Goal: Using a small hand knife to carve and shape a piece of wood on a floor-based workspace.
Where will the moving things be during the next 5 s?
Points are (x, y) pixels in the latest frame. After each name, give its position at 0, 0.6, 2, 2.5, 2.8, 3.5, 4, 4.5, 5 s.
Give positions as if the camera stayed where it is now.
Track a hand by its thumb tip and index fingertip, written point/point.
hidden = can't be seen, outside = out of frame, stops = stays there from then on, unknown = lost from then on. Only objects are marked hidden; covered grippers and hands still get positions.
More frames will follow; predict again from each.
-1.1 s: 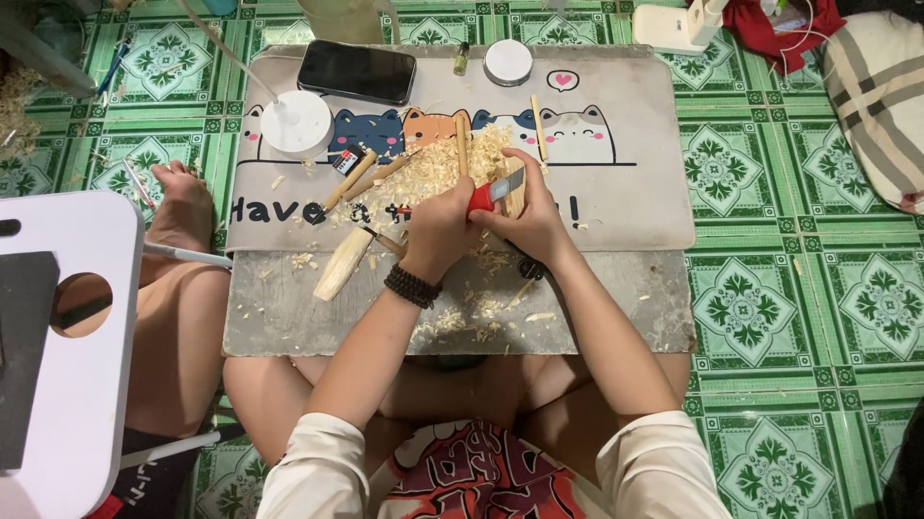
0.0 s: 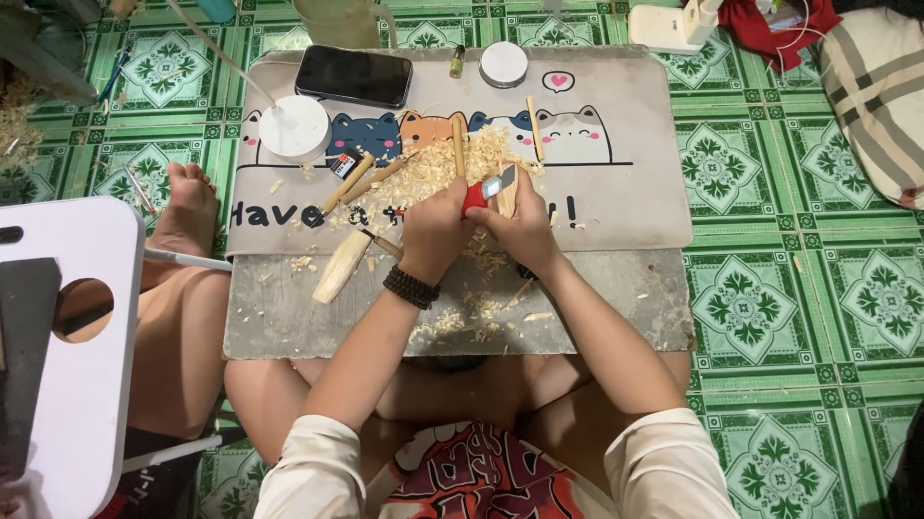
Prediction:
right hand: (459, 216)/(496, 168) (462, 211)/(497, 171) (471, 218)/(500, 159) (458, 218)/(496, 169) (461, 214)/(500, 173) (460, 220)/(494, 180) (461, 213)/(494, 192) (460, 209)/(494, 202) (460, 211)/(494, 189)

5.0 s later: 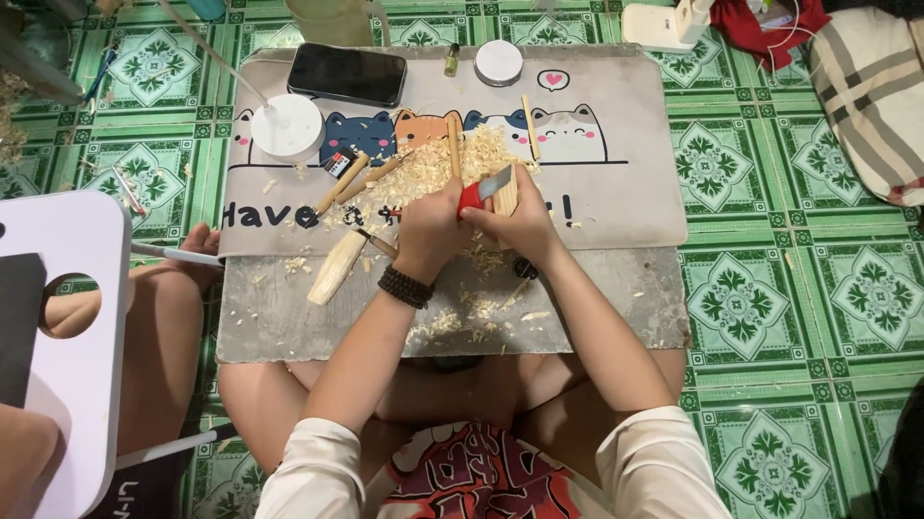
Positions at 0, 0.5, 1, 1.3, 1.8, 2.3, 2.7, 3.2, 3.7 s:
right hand: (457, 209)/(491, 187) (460, 221)/(492, 170) (456, 215)/(485, 185) (458, 212)/(488, 191) (460, 204)/(491, 201) (459, 213)/(490, 182) (462, 229)/(492, 173) (463, 215)/(491, 186) (459, 218)/(486, 174)

